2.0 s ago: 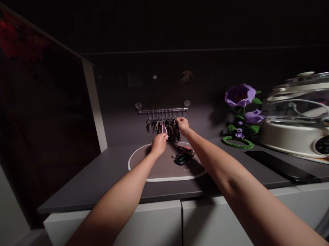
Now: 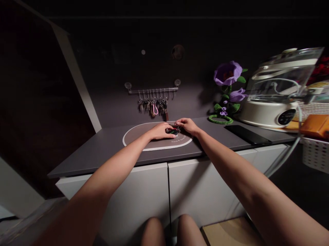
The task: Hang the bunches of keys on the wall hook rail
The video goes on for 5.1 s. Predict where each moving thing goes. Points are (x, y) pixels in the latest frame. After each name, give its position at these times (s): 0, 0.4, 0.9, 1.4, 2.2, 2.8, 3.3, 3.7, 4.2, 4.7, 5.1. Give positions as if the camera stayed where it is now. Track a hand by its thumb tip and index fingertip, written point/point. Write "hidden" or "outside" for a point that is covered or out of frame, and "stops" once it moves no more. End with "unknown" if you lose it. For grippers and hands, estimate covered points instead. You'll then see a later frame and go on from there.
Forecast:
black and green car key fob bunch: (172, 131) (174, 129) (168, 124) (166, 117) (166, 116) (167, 116) (165, 116) (168, 119) (171, 109) (171, 103) (169, 102)
left hand: (175, 136)/(176, 130) (171, 130)/(172, 131) (165, 117)/(164, 122) (159, 112)/(162, 114) (161, 111)/(164, 113) (163, 112)/(166, 113) (157, 115)/(161, 114) (164, 122)/(165, 125) (163, 116)/(163, 121) stops
right hand: (175, 123)/(176, 124) (175, 122)/(176, 123) (174, 118)/(174, 119) (173, 117)/(172, 115) (172, 119)/(173, 117) (174, 117)/(173, 117) (175, 114)/(175, 116) (176, 109)/(175, 112) (172, 97)/(174, 103) (173, 91)/(174, 97) (174, 93)/(173, 96)

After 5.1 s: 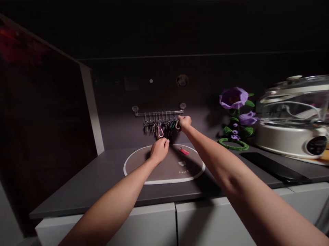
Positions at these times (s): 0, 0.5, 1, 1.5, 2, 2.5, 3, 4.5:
keys with red tag: (184, 151) (184, 151) (184, 151) (184, 151) (182, 151) (181, 153) (174, 155) (183, 123)
left hand: (168, 141)/(168, 146) (167, 141)/(167, 146) (169, 143)/(169, 147) (171, 148)/(173, 150) (172, 151)/(173, 152) (171, 151)/(172, 151) (173, 149)/(174, 149) (170, 145)/(170, 147)
right hand: (179, 116)/(178, 119) (178, 118)/(178, 121) (182, 123)/(183, 120) (182, 141)/(183, 142) (182, 148)/(180, 149) (179, 150)/(180, 152) (175, 149)/(177, 149) (182, 119)/(183, 121)

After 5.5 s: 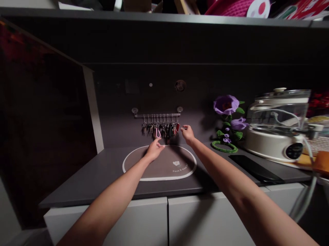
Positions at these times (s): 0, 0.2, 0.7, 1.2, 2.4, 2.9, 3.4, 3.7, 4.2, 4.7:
black and green car key fob bunch: (174, 131) (174, 131) (174, 131) (174, 131) (166, 124) (167, 112) (165, 135) (164, 153) stops
keys with red tag: (178, 128) (178, 128) (178, 128) (178, 128) (176, 124) (177, 113) (175, 131) (174, 144) hidden hidden
keys with tan rectangular tag: (144, 129) (144, 129) (144, 129) (144, 129) hidden hidden (145, 142) (145, 154) hidden hidden
keys with pink loop strap: (158, 133) (158, 133) (158, 133) (158, 133) hidden hidden (150, 158) stops
keys with dark brown leather strap: (169, 133) (169, 133) (169, 133) (169, 133) (163, 126) (163, 122) (160, 140) (157, 153) (157, 153) hidden
left hand: (165, 146)/(162, 139) (165, 145)/(157, 128) (152, 171)/(140, 143) (147, 150)/(138, 136) unknown

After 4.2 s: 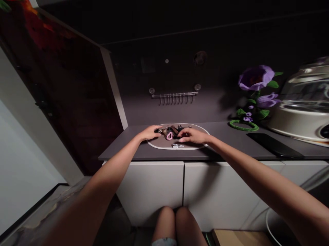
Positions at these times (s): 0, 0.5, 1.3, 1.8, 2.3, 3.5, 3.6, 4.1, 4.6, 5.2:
keys with tan rectangular tag: hidden hidden hidden hidden hidden (159, 127) (158, 126) (158, 123) (159, 121) (160, 108)
left hand: (160, 135)/(163, 127) (161, 133)/(160, 130) (153, 115)/(152, 129) (158, 116)/(158, 118) (159, 125)/(159, 126) (158, 120)/(157, 121) (157, 119)/(157, 120) (156, 116)/(156, 116) (156, 114)/(156, 114) (153, 117)/(155, 119)
right hand: (181, 140)/(178, 137) (174, 130)/(174, 131) (187, 114)/(188, 130) (165, 119)/(165, 121) (163, 126)/(162, 127) (162, 126)/(161, 126) (161, 125)/(161, 125) (160, 119)/(159, 119) (159, 116)/(160, 117) (161, 102)/(162, 103)

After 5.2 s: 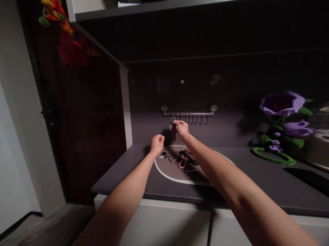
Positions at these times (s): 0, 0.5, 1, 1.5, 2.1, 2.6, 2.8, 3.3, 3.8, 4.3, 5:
black-headed key on ring: (164, 154) (164, 154) (164, 154) (164, 154) (164, 154) (166, 153) (166, 152) (168, 146) (169, 145) (172, 142) (178, 124)
left hand: (163, 137)/(164, 139) (163, 138)/(164, 140) (162, 139)/(164, 141) (165, 142)/(166, 143) (166, 149)/(164, 151) (165, 151)/(165, 152) (167, 148)/(167, 149) (169, 141)/(167, 142) (170, 141)/(168, 141) (172, 140)/(171, 140) (170, 144)/(170, 145)

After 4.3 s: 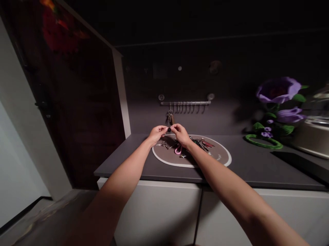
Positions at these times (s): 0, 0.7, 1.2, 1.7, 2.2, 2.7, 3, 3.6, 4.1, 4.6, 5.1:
black-headed key on ring: (169, 131) (175, 113) stops
small bunch of silver keys: (167, 146) (167, 146) (167, 146) (167, 146) (167, 146) (167, 146) (165, 145) (168, 143) (168, 139) (170, 138) (174, 134)
left hand: (169, 129)/(168, 129) (167, 133)/(167, 134) (167, 132)/(167, 133) (167, 132)/(167, 133) (167, 134)/(167, 134) (167, 140)/(166, 140) (167, 142)/(164, 144) (169, 139)/(168, 139) (169, 134)/(167, 134) (170, 132)/(169, 132) (172, 132)/(172, 132)
right hand: (171, 127)/(172, 128) (177, 109)/(177, 110) (176, 110)/(176, 111) (177, 114)/(177, 113) (174, 121)/(176, 120) (172, 138)/(170, 139) (172, 141)/(171, 142) (171, 141)/(170, 141) (170, 136)/(170, 136) (171, 133)/(171, 134) (175, 128)/(177, 129)

